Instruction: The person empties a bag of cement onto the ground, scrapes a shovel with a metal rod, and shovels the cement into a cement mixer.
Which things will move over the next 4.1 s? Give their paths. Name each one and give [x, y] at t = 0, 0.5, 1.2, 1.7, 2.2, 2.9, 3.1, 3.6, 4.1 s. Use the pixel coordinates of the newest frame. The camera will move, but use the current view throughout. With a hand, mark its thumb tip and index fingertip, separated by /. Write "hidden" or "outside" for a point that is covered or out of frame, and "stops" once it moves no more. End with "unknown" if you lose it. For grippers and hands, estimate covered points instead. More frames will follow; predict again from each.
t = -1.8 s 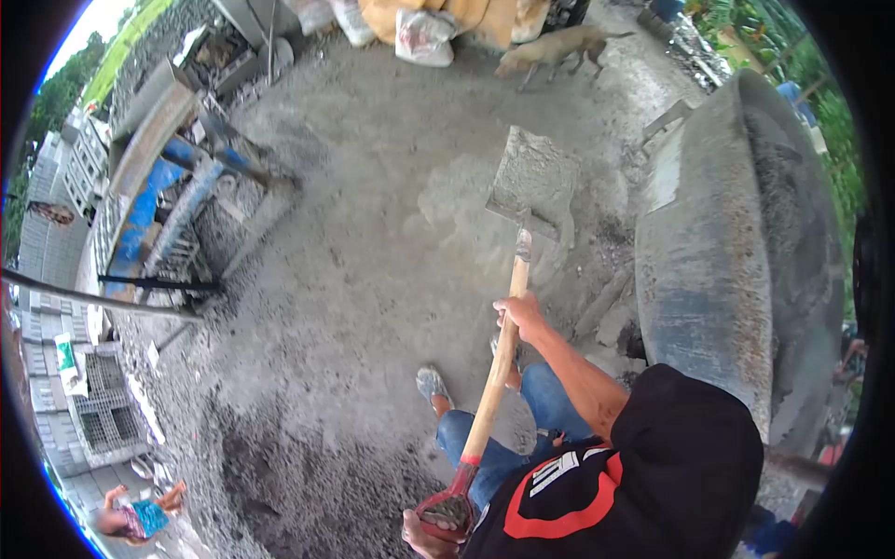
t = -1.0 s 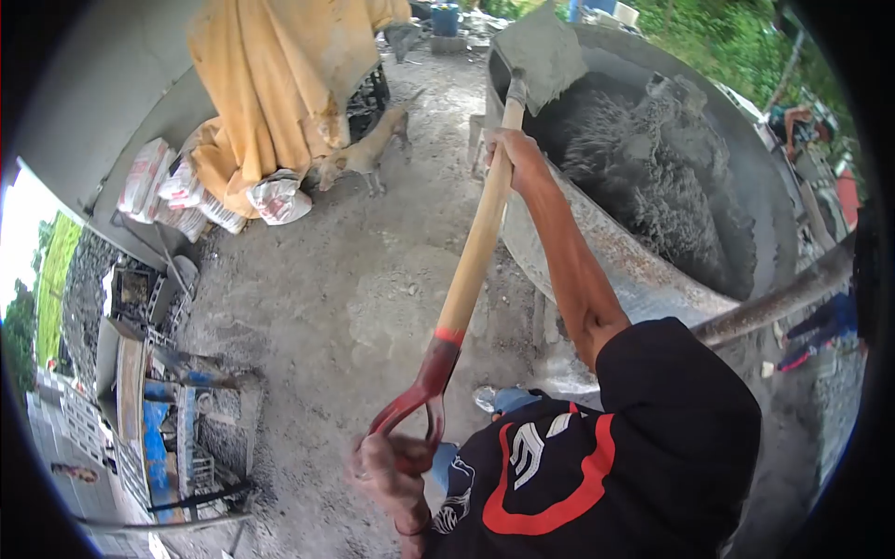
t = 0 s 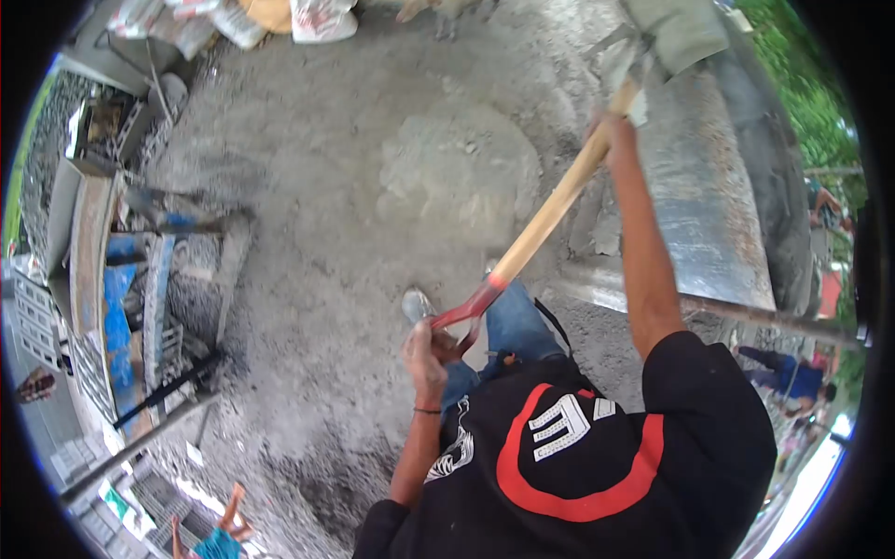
shovel with wooden shaft and red D-handle: [569, 189] [420, 328] [462, 249] [511, 222] [717, 117] [732, 143] [683, 129] [403, 111] [275, 238]
left hand: [417, 328]/[440, 335] [365, 444]/[386, 443] [422, 357]/[442, 359] [453, 429]/[482, 423] [571, 367]/[590, 341] [607, 231]/[582, 200] [529, 212]/[504, 180] [254, 224]/[268, 234] [165, 283]/[182, 299]
right hand: [593, 108]/[595, 118] [414, 306]/[416, 303] [455, 227]/[457, 228] [494, 192]/[498, 194] [696, 55]/[697, 62] [741, 119]/[740, 126] [710, 109]/[709, 114] [442, 70]/[446, 78] [288, 230]/[290, 232]

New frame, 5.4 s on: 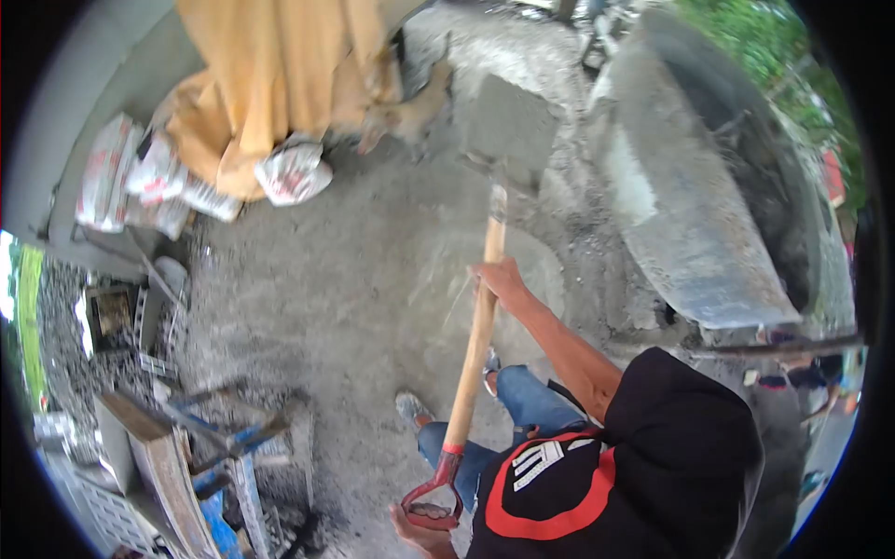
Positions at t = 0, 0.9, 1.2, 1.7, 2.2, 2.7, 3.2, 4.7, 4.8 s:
shovel with wooden shaft and red D-handle: [484, 313] [693, 273] [612, 359] [466, 460] [523, 355] [530, 375] [635, 305] [564, 423] [563, 440]
left hand: [388, 508]/[423, 510] [591, 439]/[576, 438] [496, 483]/[505, 478] [430, 557]/[448, 552] [509, 448]/[526, 449] [510, 492]/[532, 489] [577, 528]/[587, 516] [536, 547]/[554, 533] [552, 558]/[570, 548]
right hand: [474, 268]/[480, 273] [713, 166]/[714, 175] [644, 230]/[639, 235] [461, 436]/[464, 434] [512, 338]/[516, 339] [517, 348]/[520, 352] [598, 238]/[602, 244] [550, 390]/[553, 390] [547, 418]/[552, 419]

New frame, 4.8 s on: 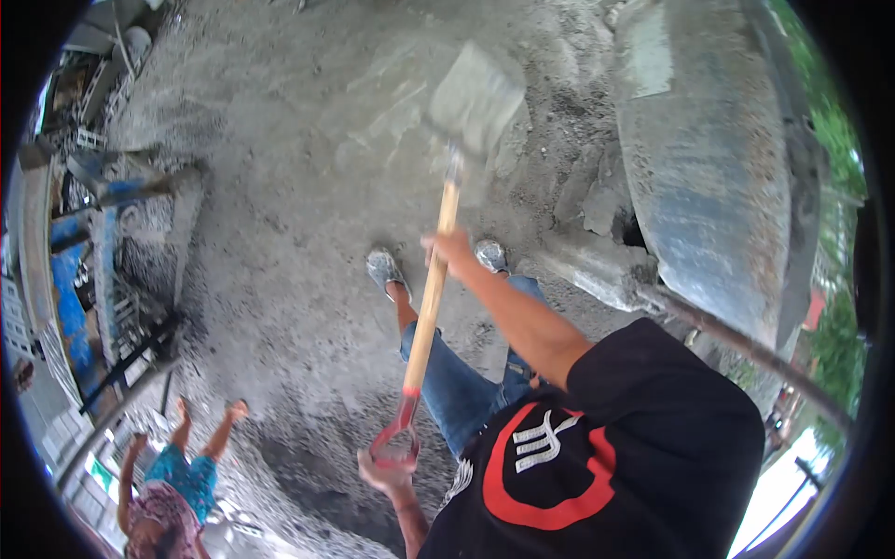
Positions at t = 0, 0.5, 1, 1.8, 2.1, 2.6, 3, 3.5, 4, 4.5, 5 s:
shovel with wooden shaft and red D-handle: [435, 279] [512, 282] [505, 297] [530, 225] [619, 189] [825, 252] [841, 250] [651, 4] outside [172, 112] [169, 98]
left hand: [360, 455]/[388, 452] [503, 416]/[524, 415] [489, 423]/[506, 426] [497, 369]/[518, 370] [530, 409]/[557, 402] [663, 509]/[636, 475] [616, 538]/[586, 524] [231, 180]/[237, 182] [135, 111]/[154, 122] [64, 221]/[72, 237] [62, 181]/[67, 199]
right hand: [427, 240]/[433, 244] [493, 269]/[495, 269] [492, 275]/[495, 273] [514, 191]/[516, 193] [596, 120]/[599, 123] [821, 121]/[813, 121] unknown

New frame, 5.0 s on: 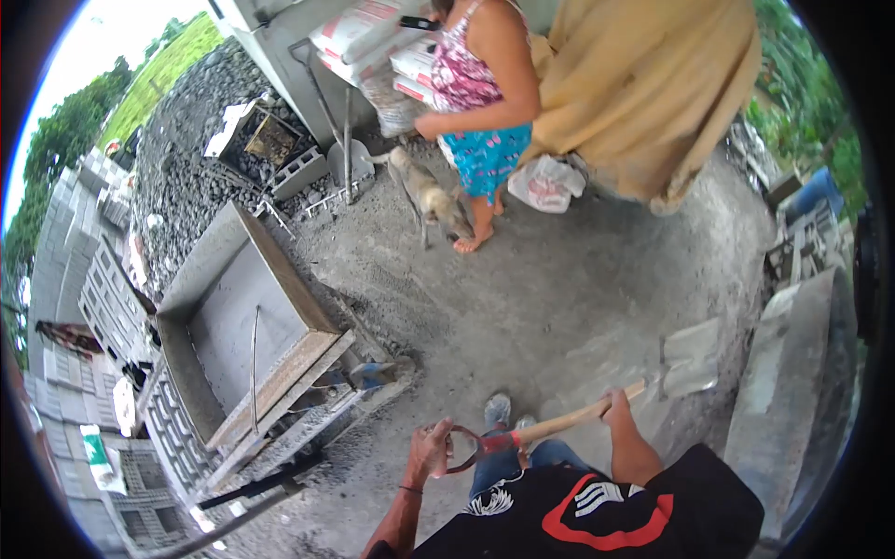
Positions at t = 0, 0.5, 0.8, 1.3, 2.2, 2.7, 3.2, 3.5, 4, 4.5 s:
shovel with wooden shaft and red D-handle: [580, 415] [495, 423] [509, 399] [572, 366] [756, 284] [794, 347] [687, 385] [555, 437] [623, 408] [646, 399]
left hand: [448, 421]/[450, 441] [374, 462]/[381, 483] [430, 416]/[440, 436] [519, 371]/[529, 391] [690, 307]/[691, 328] [761, 366]/[763, 357] [571, 425]/[579, 438] [467, 484]/[476, 499] [585, 448]/[591, 460] [595, 453]/[603, 463]
right hand: [608, 389]/[607, 391] [500, 409]/[501, 411] [511, 391]/[512, 393] [563, 364]/[564, 365] [760, 270]/[759, 274] [819, 336]/[817, 343] [702, 358]/[702, 363] [556, 421]/[557, 423] [614, 398]/[614, 399] [639, 387]/[640, 389]

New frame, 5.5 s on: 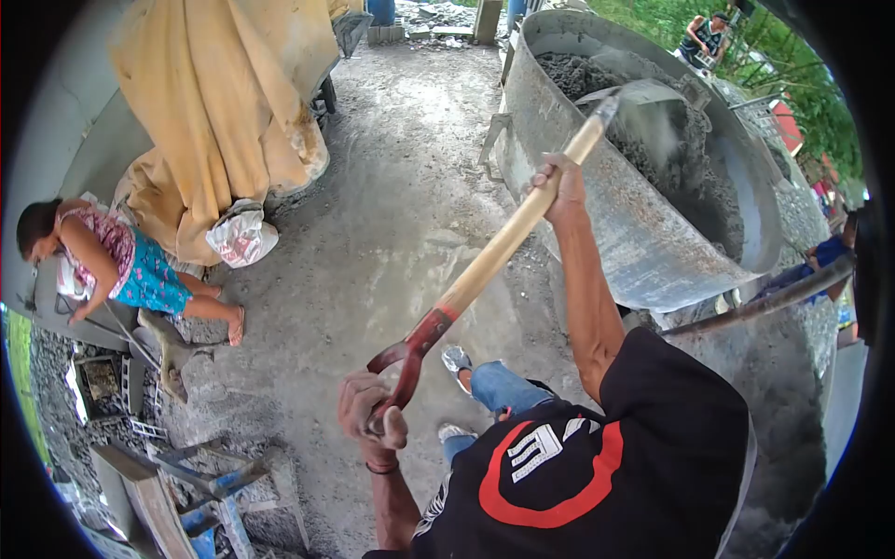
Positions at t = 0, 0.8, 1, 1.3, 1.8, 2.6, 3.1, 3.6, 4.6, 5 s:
shovel with wooden shaft and red D-handle: [520, 224] [435, 429] [459, 436] [480, 328] [473, 238] [450, 288] [407, 374] [425, 306] [395, 174] [342, 282]
left hand: [393, 403]/[383, 393] [415, 551]/[436, 541] [436, 541]/[459, 533] [479, 402]/[496, 406] [485, 351]/[503, 345] [404, 411]/[404, 409] [390, 501]/[410, 498] [402, 378]/[422, 380] [335, 278]/[335, 278] [308, 409]/[321, 411]
right hand: [549, 150]/[551, 159] [426, 411]/[429, 413] [452, 427]/[455, 427] [472, 321]/[474, 321] [452, 216]/[456, 217] [483, 156]/[490, 161] [402, 354]/[405, 355] [423, 307]/[425, 307] [446, 88]/[455, 92] [351, 233]/[350, 235]

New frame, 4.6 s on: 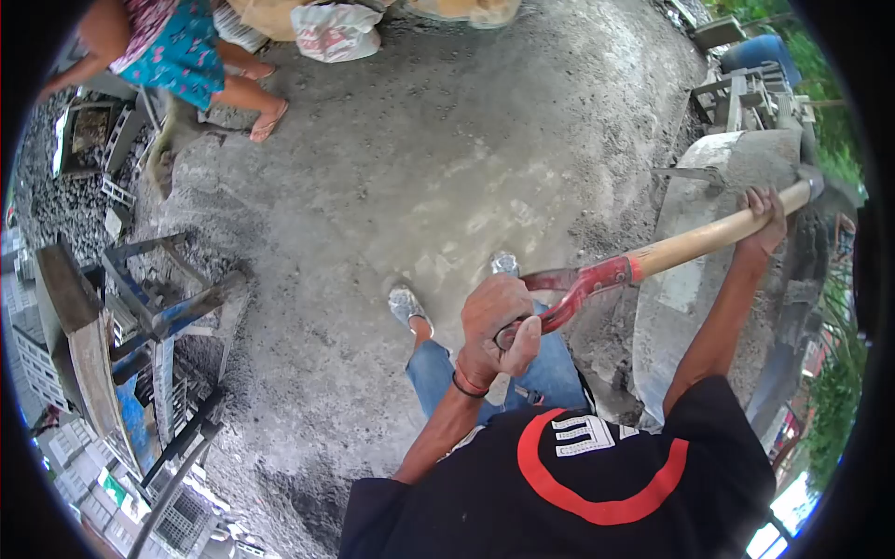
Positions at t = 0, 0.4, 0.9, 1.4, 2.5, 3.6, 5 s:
shovel with wooden shaft and red D-handle: [692, 245] [488, 249] [359, 275] [517, 136] [739, 423] hidden [765, 469]
left hand: [534, 322]/[531, 316] [335, 363]/[352, 373] [235, 368]/[254, 384] [418, 193]/[432, 208] [401, 519]/[415, 495] unknown
right hand: [772, 189]/[771, 200] [533, 178]/[527, 174] [362, 262]/[365, 263] [526, 116]/[526, 121] [835, 291]/[827, 286] [844, 342]/[836, 352] [843, 267]/[834, 261]

